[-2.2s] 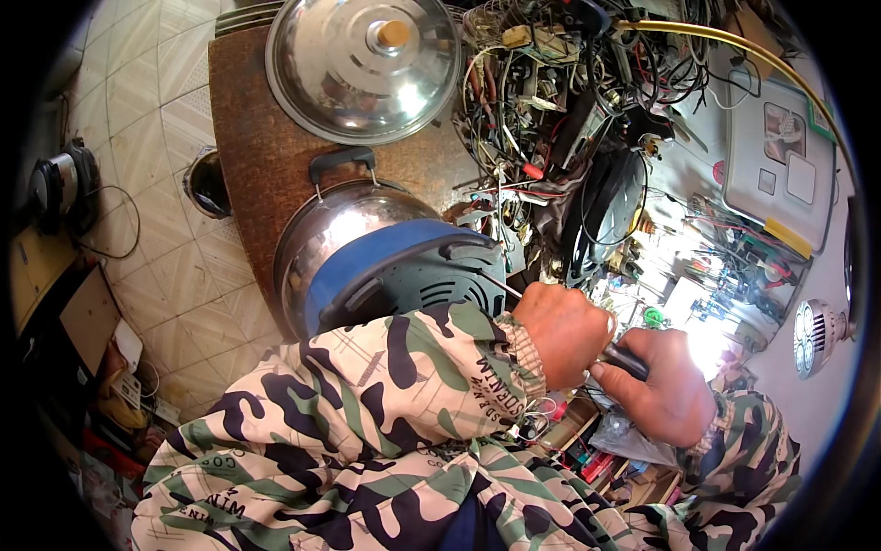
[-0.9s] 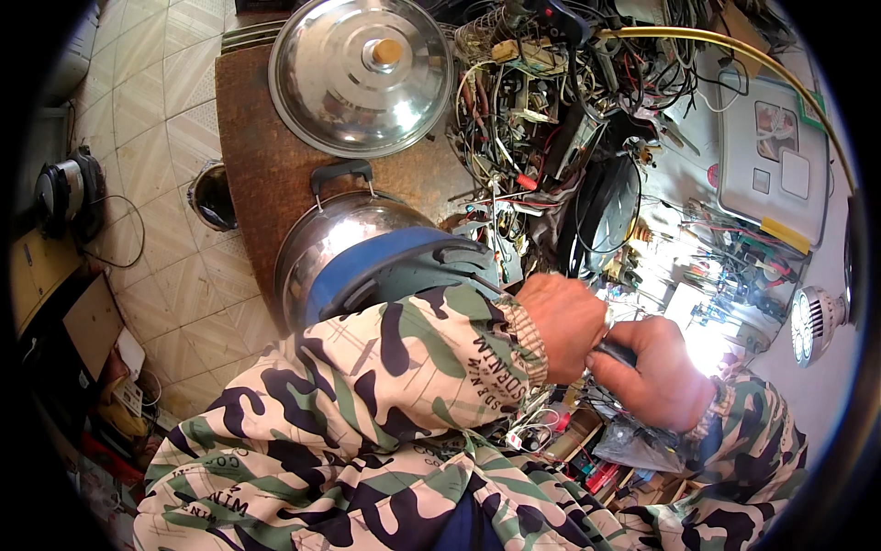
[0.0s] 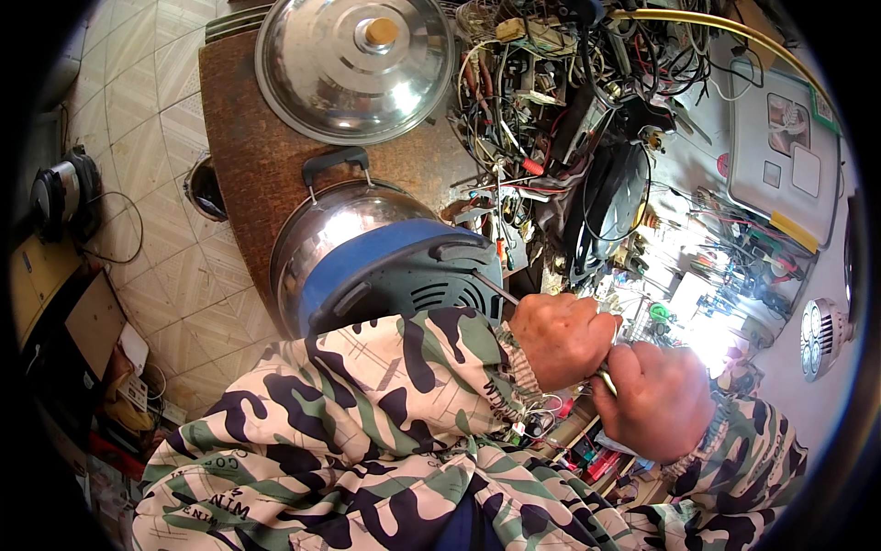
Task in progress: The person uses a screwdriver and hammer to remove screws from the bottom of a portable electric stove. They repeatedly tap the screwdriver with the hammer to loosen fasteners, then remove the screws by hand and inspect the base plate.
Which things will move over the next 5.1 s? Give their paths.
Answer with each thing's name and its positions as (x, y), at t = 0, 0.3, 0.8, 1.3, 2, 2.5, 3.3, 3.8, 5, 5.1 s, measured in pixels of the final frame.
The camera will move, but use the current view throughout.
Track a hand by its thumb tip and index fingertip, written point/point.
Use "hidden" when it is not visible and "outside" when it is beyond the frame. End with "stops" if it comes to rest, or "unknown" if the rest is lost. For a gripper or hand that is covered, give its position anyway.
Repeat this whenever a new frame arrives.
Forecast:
long screwdriver with dark handle: (573, 343) (573, 336) (583, 333) (577, 325) (576, 337) (569, 327) (557, 394) (535, 398) (532, 407) (536, 405)
left hand: (600, 334)/(595, 331) (609, 321)/(595, 323) (592, 344)/(594, 325) (585, 348)/(576, 334) (594, 338)/(590, 322) (598, 317)/(589, 314) (414, 320)/(438, 295) (408, 315)/(428, 289) (415, 317)/(432, 298) (414, 318)/(429, 301)
right hand: (598, 376)/(623, 379) (607, 366)/(629, 370) (603, 371)/(618, 357) (610, 358)/(618, 361) (598, 372)/(627, 365) (627, 354)/(633, 354) (575, 414)/(587, 405) (556, 415)/(565, 409) (547, 426)/(551, 421) (554, 422)/(557, 417)

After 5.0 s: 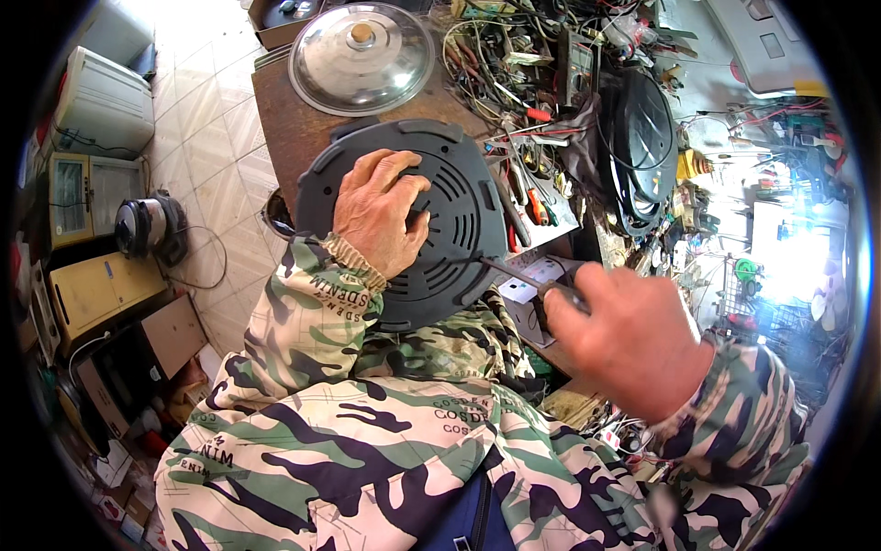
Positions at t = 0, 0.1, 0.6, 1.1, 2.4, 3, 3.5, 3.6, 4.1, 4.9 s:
long screwdriver with dark handle: (548, 291) (552, 285) (564, 275) (536, 307) (395, 338) (426, 337) (483, 352) (481, 359) (456, 382) (458, 370)
left hand: (416, 216)/(423, 186) (414, 216)/(420, 188) (412, 218)/(418, 192) (291, 211)/(293, 189) (338, 264)/(314, 225) (433, 342)/(440, 315) (484, 367)/(495, 355) (483, 374)/(486, 363) (496, 375)/(461, 371) (488, 383)/(475, 363)
right hand: (582, 328)/(582, 313) (588, 317)/(589, 303) (605, 286)/(586, 269) (595, 336)/(593, 319) (449, 380)/(440, 360) (427, 401)/(407, 339) (469, 381)/(505, 372) (458, 387)/(495, 384) (491, 413)/(494, 406) (441, 390)/(467, 393)

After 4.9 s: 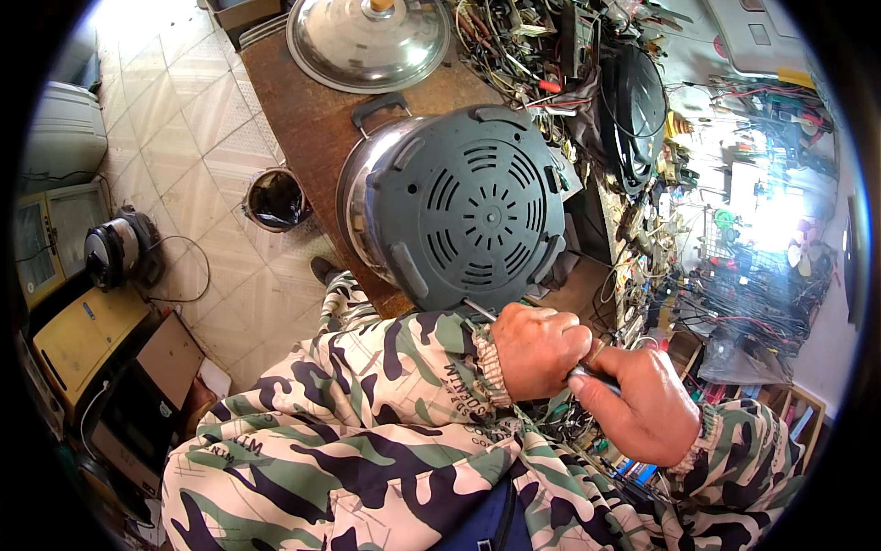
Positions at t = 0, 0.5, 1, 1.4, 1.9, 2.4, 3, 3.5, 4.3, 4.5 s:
long screwdriver with dark handle: (564, 362) (558, 382) (555, 365) (560, 363) (607, 275) (548, 242) (526, 222) (534, 171) (521, 197) (527, 193)
left hand: (578, 365)/(569, 350) (570, 368)/(557, 365) (594, 354)/(562, 360) (514, 353)/(559, 319) (377, 208)/(341, 166) (385, 217)/(344, 181) (407, 212)/(362, 178) (413, 215)/(370, 171) stops
right hand: (580, 388)/(587, 382) (563, 412)/(588, 389) (610, 394)/(611, 370) (602, 383)/(603, 363) (617, 313)/(616, 308) (584, 272)/(593, 244) (602, 247)/(594, 235) (578, 159)/(593, 115) (577, 220)/(591, 193) (601, 214)/(587, 187)

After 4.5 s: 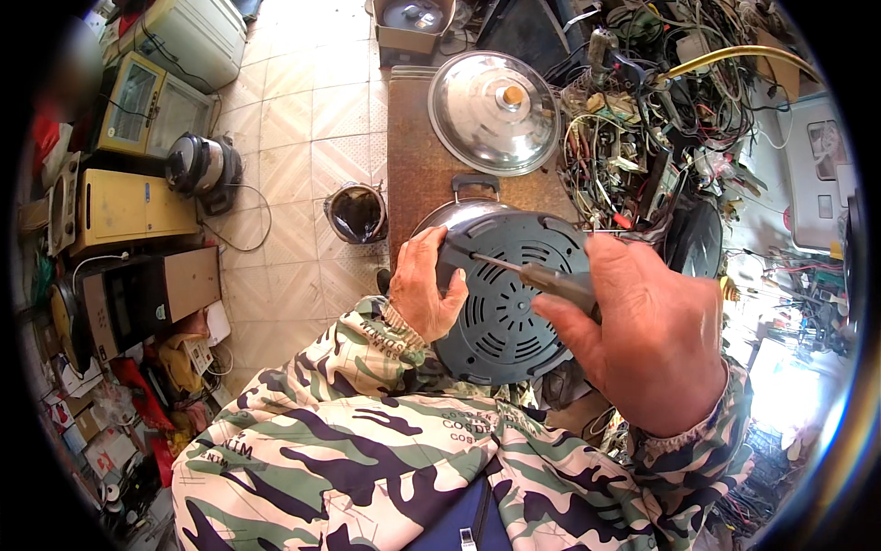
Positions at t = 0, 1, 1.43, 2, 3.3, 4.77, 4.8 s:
long screwdriver with dark handle: (540, 277) (537, 271) (536, 279) (534, 275) (537, 277) (580, 273) (586, 272)
right hand: (587, 311)/(580, 285) (580, 296)/(568, 259) (576, 307)/(573, 268) (583, 311)/(579, 270) (575, 303)/(584, 259) (644, 306)/(657, 263) (650, 305)/(667, 259)

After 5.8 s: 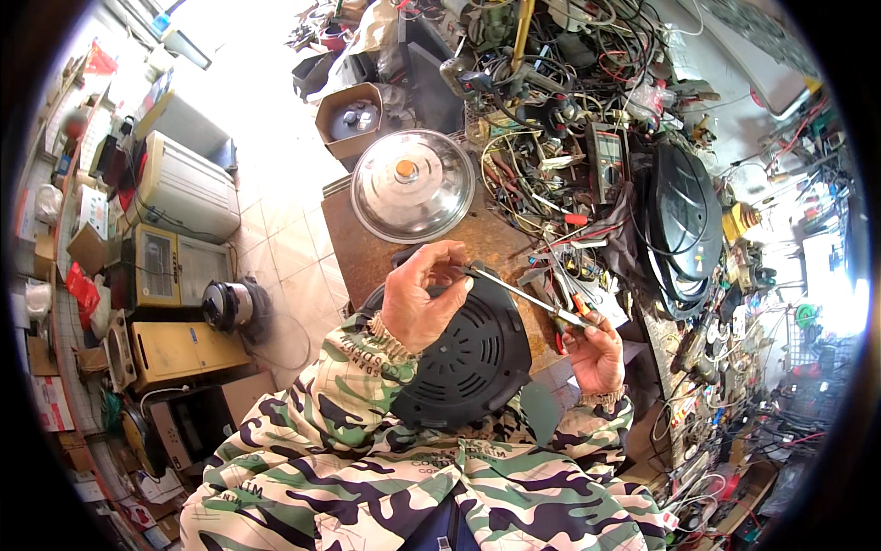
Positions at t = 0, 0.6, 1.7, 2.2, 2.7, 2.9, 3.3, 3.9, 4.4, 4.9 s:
long screwdriver with dark handle: (548, 307) (546, 318) (539, 370) (545, 380) (581, 353) (589, 339) (556, 312) (487, 309) (491, 285) (494, 264)
small metal screw: (465, 270) (493, 286) hidden hidden hidden hidden hidden hidden hidden hidden
left hand: (466, 284)/(461, 247) (488, 295)/(487, 259) (454, 217)/(452, 214) (449, 208)/(449, 200) (384, 309)/(365, 284) (389, 304)/(372, 288) (389, 302)/(373, 287) (384, 302)/(370, 290) (394, 307)/(374, 274) (530, 285)/(512, 273)
right hand: (590, 330)/(592, 313) (587, 332)/(583, 328) (567, 381)/(558, 385) (577, 393)/(566, 397) (622, 369)/(614, 364) (642, 355)/(644, 340) (611, 332)/(629, 302) (536, 326)/(519, 306) (487, 311)/(467, 295) (542, 277)/(547, 191)

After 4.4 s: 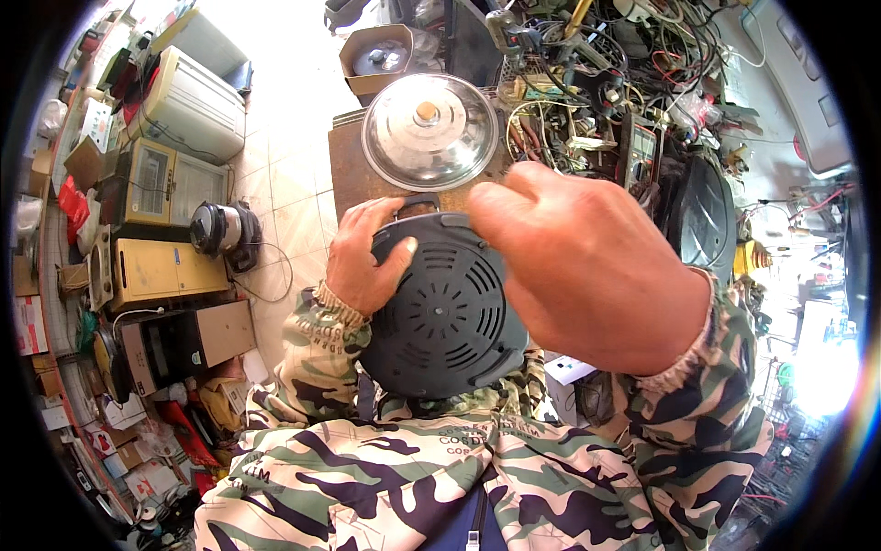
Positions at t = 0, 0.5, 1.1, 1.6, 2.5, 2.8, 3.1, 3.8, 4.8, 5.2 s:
long screwdriver with dark handle: (529, 231) (534, 210) (490, 213) (529, 206) (531, 207) (534, 204) (526, 206) (453, 187) (469, 372) (519, 439)
dark steel hammer: (551, 289) (551, 289) (539, 276) (732, 268) (719, 240) (715, 234) (759, 211) (731, 282) (595, 369) (599, 371)
left hand: (406, 240)/(392, 200) (567, 243)/(550, 226) (547, 224)/(514, 241) (573, 215)/(536, 231) (575, 215)/(531, 230) (573, 215)/(544, 228) (574, 219)/(546, 232) (510, 183)/(487, 213) (530, 371)/(495, 379) (567, 419)/(536, 420)
right hand: (527, 256)/(508, 231) (605, 225)/(619, 139) (540, 308)/(551, 302) (689, 335)/(697, 319) (718, 337)/(726, 327) (703, 334)/(717, 322) (745, 349)/(756, 327) (698, 345)/(692, 354) (583, 395)/(578, 415) (586, 404)/(581, 416)

